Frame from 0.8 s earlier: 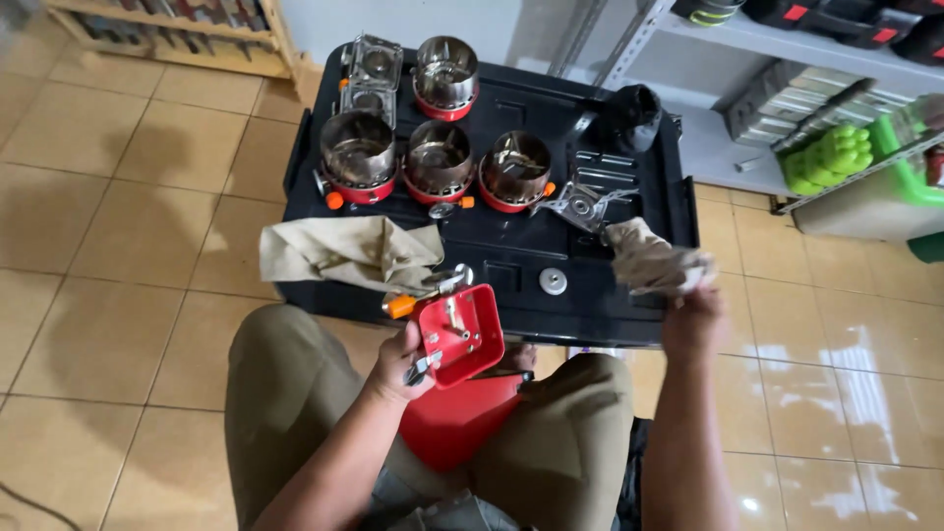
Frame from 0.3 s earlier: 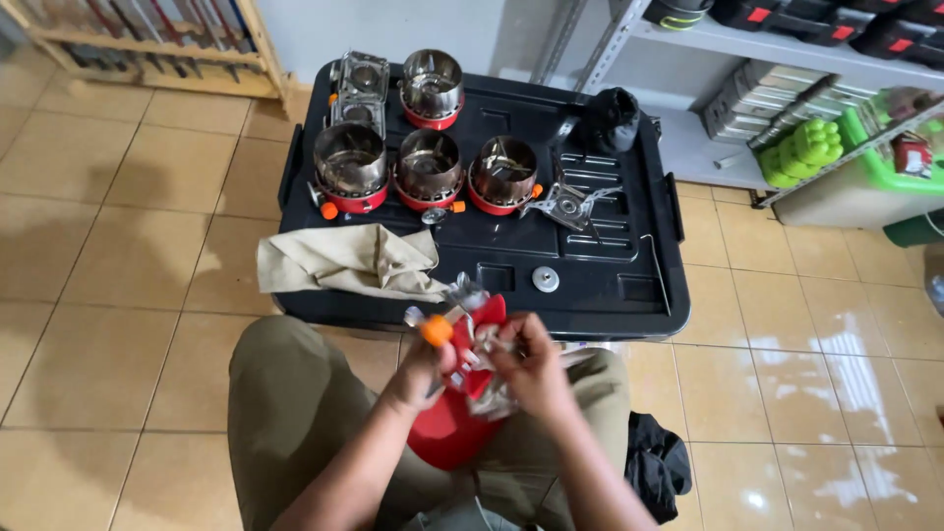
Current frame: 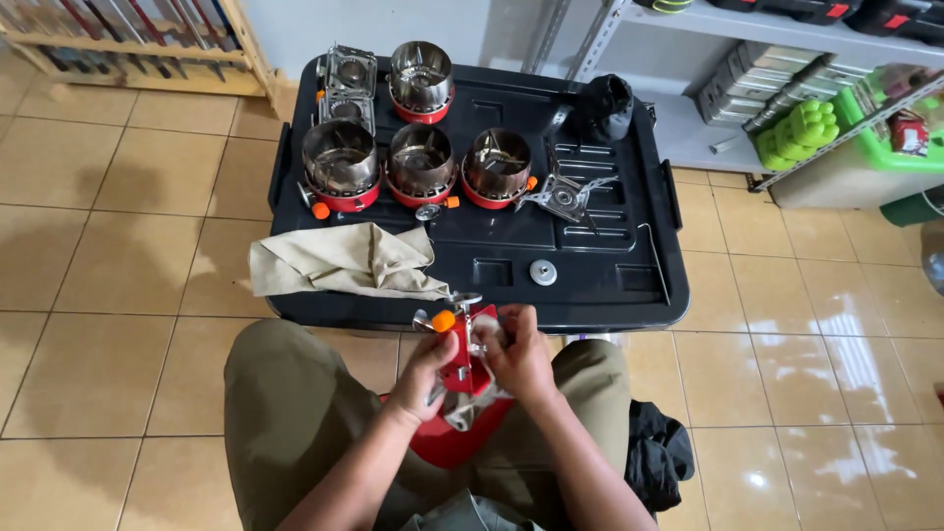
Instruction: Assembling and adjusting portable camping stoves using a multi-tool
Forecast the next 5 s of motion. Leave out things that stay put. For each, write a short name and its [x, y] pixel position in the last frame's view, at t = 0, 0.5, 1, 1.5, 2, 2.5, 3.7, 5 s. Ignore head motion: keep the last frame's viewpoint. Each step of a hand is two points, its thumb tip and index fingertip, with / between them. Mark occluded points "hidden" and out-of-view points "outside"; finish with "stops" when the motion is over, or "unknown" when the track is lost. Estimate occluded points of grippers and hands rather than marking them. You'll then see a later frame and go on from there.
red square camping stove with orange knob: [463, 348] [461, 350] [468, 376] [458, 367] [442, 345] [456, 368] [447, 371] [446, 387]
small crumpled beige rag: [472, 395] [472, 402] [478, 426] [470, 423] [505, 385] [453, 439] [460, 430] [461, 422]
left hand: [453, 340]/[472, 331] [459, 335]/[473, 333] [469, 368]/[473, 351] [469, 369]/[461, 343] [426, 356]/[429, 320] [459, 401]/[458, 331] [428, 361]/[442, 344] [436, 369]/[449, 358]
right hand: [484, 335]/[503, 317] [465, 354]/[478, 331] [467, 383]/[472, 354] [459, 376]/[463, 352] [515, 340]/[517, 333] [433, 393]/[440, 371] [443, 382]/[458, 367] [460, 364]/[465, 365]

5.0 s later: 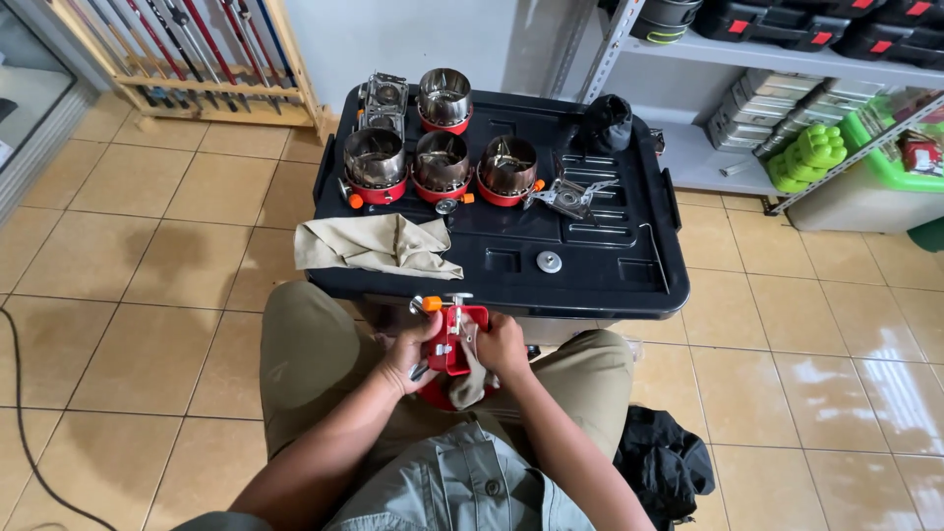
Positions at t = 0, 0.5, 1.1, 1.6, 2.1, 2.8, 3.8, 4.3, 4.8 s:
left hand: [446, 315]/[458, 314] [452, 320]/[462, 320] [430, 297]/[449, 307] [454, 309]/[469, 324] [447, 306]/[462, 324] [465, 317]/[473, 324] [451, 314]/[464, 321] [445, 314]/[456, 316] [438, 321]/[453, 294]
right hand: [469, 326]/[474, 331] [470, 342]/[476, 335] [467, 364]/[475, 359] [470, 338]/[486, 332] [474, 330]/[482, 315] [477, 336]/[483, 323] [457, 353]/[472, 324] [450, 345]/[455, 337] [487, 325]/[497, 328]

